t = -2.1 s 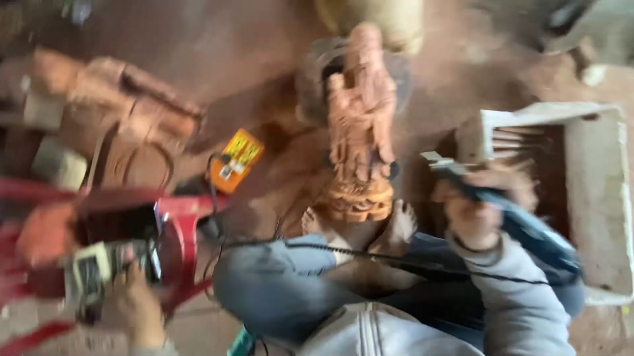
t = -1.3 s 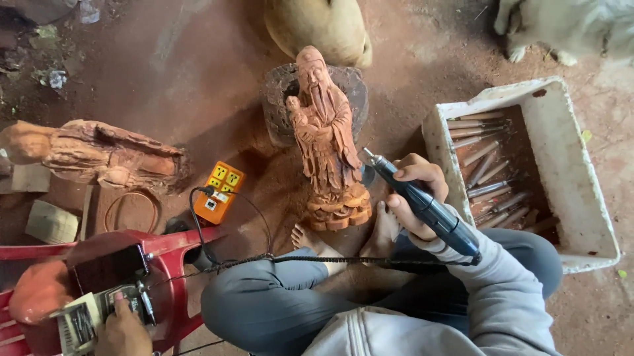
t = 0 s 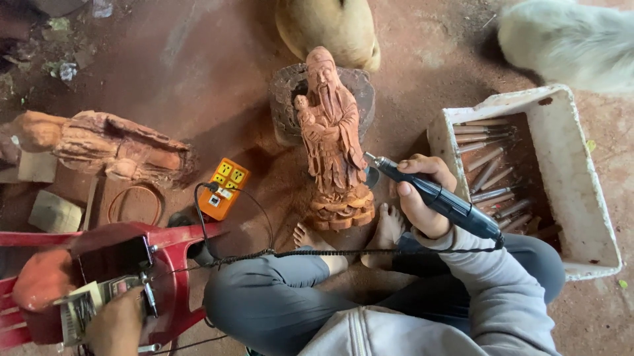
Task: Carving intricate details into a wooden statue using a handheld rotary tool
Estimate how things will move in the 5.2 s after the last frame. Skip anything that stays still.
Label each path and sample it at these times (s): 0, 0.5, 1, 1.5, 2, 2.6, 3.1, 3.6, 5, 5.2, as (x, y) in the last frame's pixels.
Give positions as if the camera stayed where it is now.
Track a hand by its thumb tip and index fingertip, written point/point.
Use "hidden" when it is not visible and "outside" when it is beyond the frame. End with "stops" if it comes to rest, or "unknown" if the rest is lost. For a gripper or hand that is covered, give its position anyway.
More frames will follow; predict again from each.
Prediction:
black handheld rotary tool: (437, 200) (469, 200) (447, 243) (427, 225) (414, 240) (403, 255) (401, 246) stops
small metal carving bit: hidden hidden hidden hidden (342, 207) (345, 223) (349, 231) stops
left hand: (135, 292)/(137, 289) (226, 256)/(233, 268) (235, 234)/(232, 221) (311, 202)/(320, 199) (335, 197)/(338, 198) (345, 215)/(344, 217) (348, 222)/(347, 223) stops
right hand: (399, 185)/(407, 170) (433, 180)/(434, 166) (408, 233)/(397, 216) (383, 214)/(392, 200) (374, 226)/(379, 224) (367, 237)/(372, 239) (366, 227)/(372, 234) stops

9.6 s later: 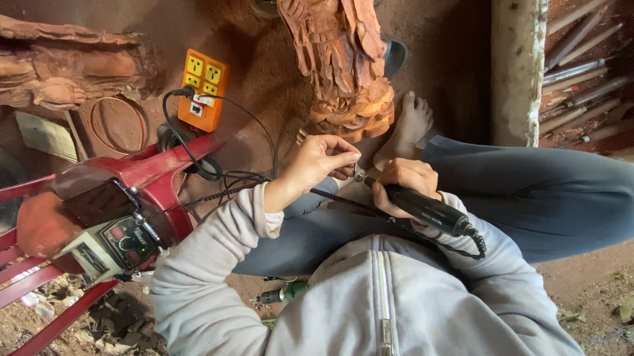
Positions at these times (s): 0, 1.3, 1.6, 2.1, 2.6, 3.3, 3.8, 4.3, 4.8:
black handheld rotary tool: (418, 206) (427, 191) (422, 197) (425, 195) (417, 203) (420, 190) (417, 192) (419, 190) (415, 207)
small metal carving bit: (356, 165) (354, 162) (356, 163) (352, 158) (353, 159) (354, 162) (353, 160) (350, 157) (348, 155)
left hand: (357, 155)/(356, 152) (356, 151)/(354, 148) (357, 154)/(356, 151) (352, 147)/(352, 145) (354, 148)/(352, 146) (356, 152)/(354, 148) (356, 150)/(353, 147) (351, 146)/(350, 142) (348, 142)/(346, 141)
right hand: (372, 179)/(381, 188) (379, 168)/(385, 177) (372, 173)/(381, 182) (377, 174)/(385, 181) (370, 177)/(376, 183) (371, 168)/(375, 175) (370, 169)/(377, 179) (371, 169)/(379, 178) (370, 179)/(378, 186)

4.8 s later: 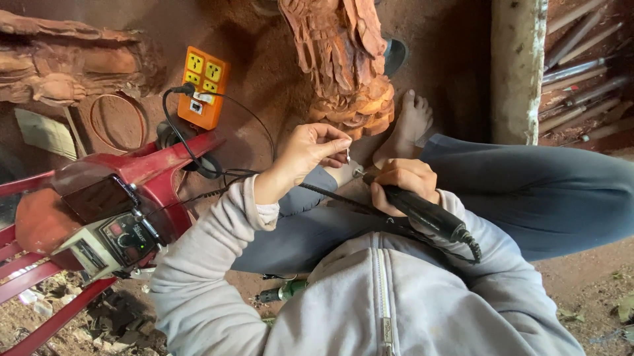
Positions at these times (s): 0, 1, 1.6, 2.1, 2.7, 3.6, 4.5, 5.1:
black handheld rotary tool: (415, 207) (418, 202) (421, 194) (417, 196) (415, 197) (442, 197) (441, 129) (446, 125)
small metal carving bit: (348, 154) (355, 162) (351, 160) (354, 164) (355, 163) (335, 152) (353, 137) (358, 133)
left hand: (348, 142)/(346, 140) (356, 151)/(354, 149) (353, 148)/(349, 146) (357, 154)/(353, 151) (356, 153)/(353, 151) (332, 138)/(332, 133) (350, 133)/(350, 127) (355, 129)/(357, 122)
right hand: (370, 178)/(379, 186) (372, 178)/(380, 185) (375, 168)/(382, 175) (371, 169)/(380, 180) (370, 172)/(380, 182) (391, 170)/(414, 167) (422, 137)/(440, 116) (433, 129)/(441, 113)

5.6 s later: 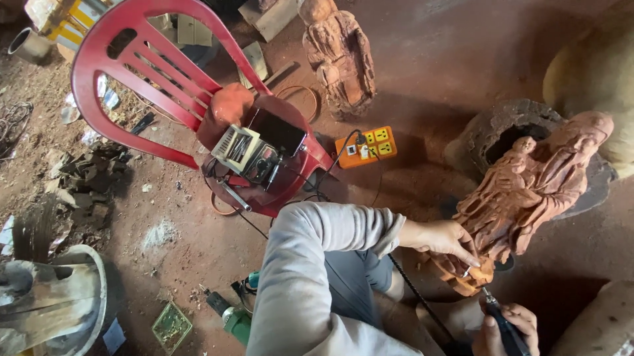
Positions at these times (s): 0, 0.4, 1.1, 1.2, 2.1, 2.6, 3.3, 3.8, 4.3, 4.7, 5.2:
black handheld rotary tool: (505, 328) (512, 337) (520, 333) (518, 330) (519, 333) (516, 333) (505, 330) (496, 336) outside (484, 350) (480, 340)
small metal carving bit: (468, 270) (465, 272) (468, 270) (469, 269) (471, 269) (470, 269) (465, 269) (459, 274) (442, 275) (440, 273) (434, 276)
left hand: (474, 267)/(471, 264) (471, 268)/(468, 264) (474, 266)/(471, 263) (474, 265)/(472, 262) (477, 264)/(474, 262) (478, 266)/(475, 263) (472, 267)/(469, 263) (467, 271)/(462, 268) (454, 272)/(450, 268) (450, 269)/(444, 266) (444, 273)/(440, 270)
right hand: (491, 319)/(506, 317) (497, 326)/(509, 323) (505, 322)/(517, 318) (505, 322)/(518, 319) (513, 326)/(518, 320) (516, 324)/(512, 319) (504, 318)/(502, 317) (491, 320)/(489, 319) (462, 308)/(463, 305) (455, 297)/(459, 301) (458, 288)/(458, 294)

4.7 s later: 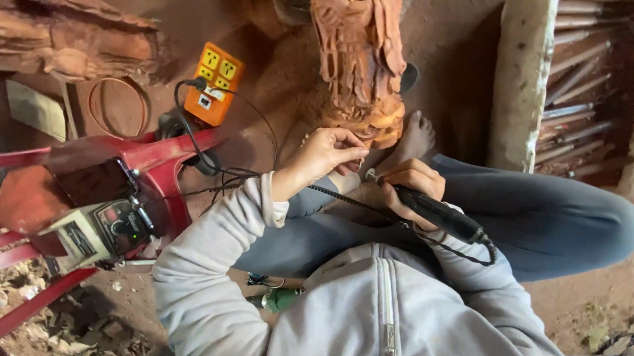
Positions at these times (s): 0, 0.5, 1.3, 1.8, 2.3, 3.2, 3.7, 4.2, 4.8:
black handheld rotary tool: (434, 211) (423, 209) (418, 208) (419, 207) (419, 207) (417, 221) (416, 218) (421, 218) (423, 210)
right hand: (381, 185)/(387, 184) (374, 180)/(380, 182) (371, 179)/(379, 184) (372, 177)/(380, 184) (371, 175)/(379, 185) (370, 189)/(376, 192) (371, 188)/(377, 190) (373, 187)/(380, 191) (378, 178)/(382, 183)

